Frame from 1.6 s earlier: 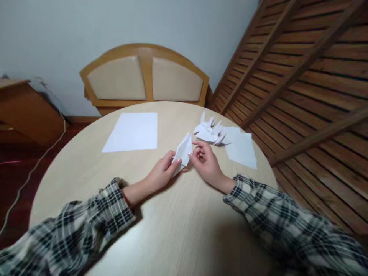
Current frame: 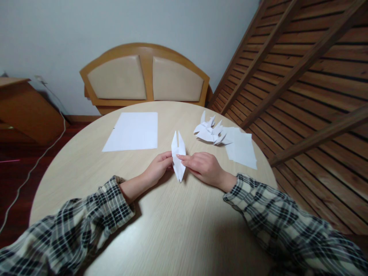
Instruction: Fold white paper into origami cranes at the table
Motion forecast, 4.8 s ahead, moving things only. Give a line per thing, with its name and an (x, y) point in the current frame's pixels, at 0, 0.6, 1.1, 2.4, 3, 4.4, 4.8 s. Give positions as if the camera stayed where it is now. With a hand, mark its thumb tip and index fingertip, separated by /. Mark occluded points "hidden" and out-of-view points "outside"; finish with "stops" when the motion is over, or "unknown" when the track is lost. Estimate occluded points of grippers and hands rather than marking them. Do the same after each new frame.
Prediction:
white origami crane: (179, 156) (178, 153) (180, 157) (182, 163) (186, 161) (196, 181) (196, 181)
left hand: (179, 159)/(183, 160) (178, 154)/(179, 158) (179, 157)/(181, 161) (182, 162)/(183, 165) (185, 166)/(184, 165) (182, 162)/(180, 156) (181, 161)/(177, 158)
right hand: (186, 167)/(179, 166) (184, 169)/(175, 164) (186, 154)/(190, 155) (182, 162)/(180, 168) (184, 157)/(183, 160) (182, 163)/(183, 172) (182, 163)/(184, 173)

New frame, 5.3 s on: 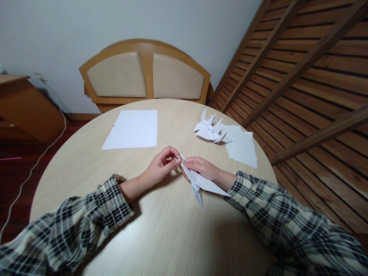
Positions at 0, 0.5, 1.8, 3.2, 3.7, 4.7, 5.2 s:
white origami crane: (197, 179) (197, 179) (196, 181) (194, 179) (193, 178) (189, 176) (186, 173)
left hand: (182, 160)/(179, 159) (181, 159)/(178, 160) (181, 161)/(181, 162) (182, 161)/(182, 165) (180, 159)/(180, 162) (177, 154)/(177, 158) (174, 151)/(172, 157)
right hand: (182, 163)/(185, 172) (182, 162)/(180, 169) (183, 158)/(183, 164) (184, 155)/(183, 161) (180, 160)/(177, 155) (177, 164)/(182, 166) (177, 167)/(178, 166)

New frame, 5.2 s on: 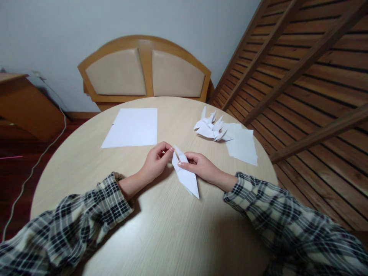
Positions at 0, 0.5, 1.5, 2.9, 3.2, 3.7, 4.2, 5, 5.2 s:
white origami crane: (186, 172) (185, 163) (181, 152) (176, 166) (177, 153) (177, 161) (178, 156) (178, 156) (178, 160)
left hand: (174, 149)/(172, 155) (175, 149)/(171, 156) (178, 154)/(177, 161) (173, 157)/(168, 165) (170, 144)/(167, 153) (172, 150)/(168, 159) (171, 146)/(167, 155) (171, 146)/(168, 155) (173, 154)/(171, 163)
right hand: (177, 165)/(178, 165) (181, 158)/(181, 154) (188, 149)/(184, 154) (181, 165)/(187, 170) (184, 153)/(186, 158) (185, 158)/(190, 165) (186, 154)/(189, 162) (187, 155)/(189, 161) (186, 159)/(189, 164)

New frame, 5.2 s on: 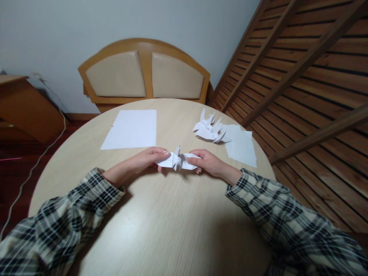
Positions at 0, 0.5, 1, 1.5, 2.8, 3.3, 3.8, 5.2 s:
right hand: (185, 160)/(188, 165) (184, 162)/(186, 169) (187, 166)/(185, 170) (190, 162)/(186, 167) (191, 162)/(187, 167) (191, 158)/(186, 162) (192, 161)/(189, 164) (191, 163)/(188, 168)

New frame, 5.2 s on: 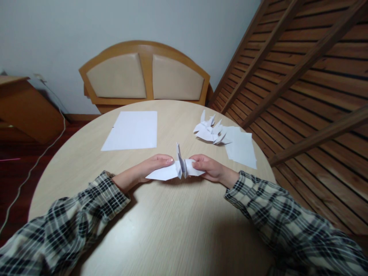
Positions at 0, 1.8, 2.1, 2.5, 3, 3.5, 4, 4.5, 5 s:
white origami crane: (180, 168) (180, 165) (177, 159) (174, 155) (177, 154) (188, 148) (208, 149) (218, 146) (220, 147)
right hand: (192, 165)/(189, 170) (191, 170)/(186, 168) (190, 164)/(183, 164) (189, 150)/(188, 160) (194, 144)/(194, 155) (204, 140)/(205, 152) (223, 149)/(232, 157) (230, 142)/(240, 150) (244, 135)/(244, 135)

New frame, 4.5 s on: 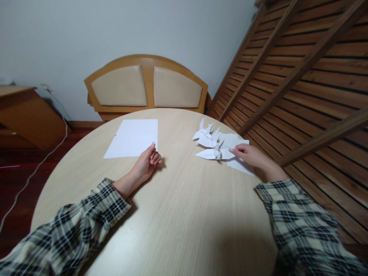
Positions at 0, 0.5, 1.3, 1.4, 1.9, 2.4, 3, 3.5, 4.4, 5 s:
left hand: (156, 142)/(150, 159) (157, 156)/(153, 160) (150, 155)/(145, 144) (150, 154)/(145, 144) (148, 153)/(144, 146) (150, 154)/(143, 148) (156, 153)/(147, 150) (156, 152)/(146, 152) (155, 151)/(148, 152) (155, 152)/(148, 156)
right hand: (228, 149)/(238, 157) (241, 143)/(241, 143) (170, 194)/(164, 186) stops

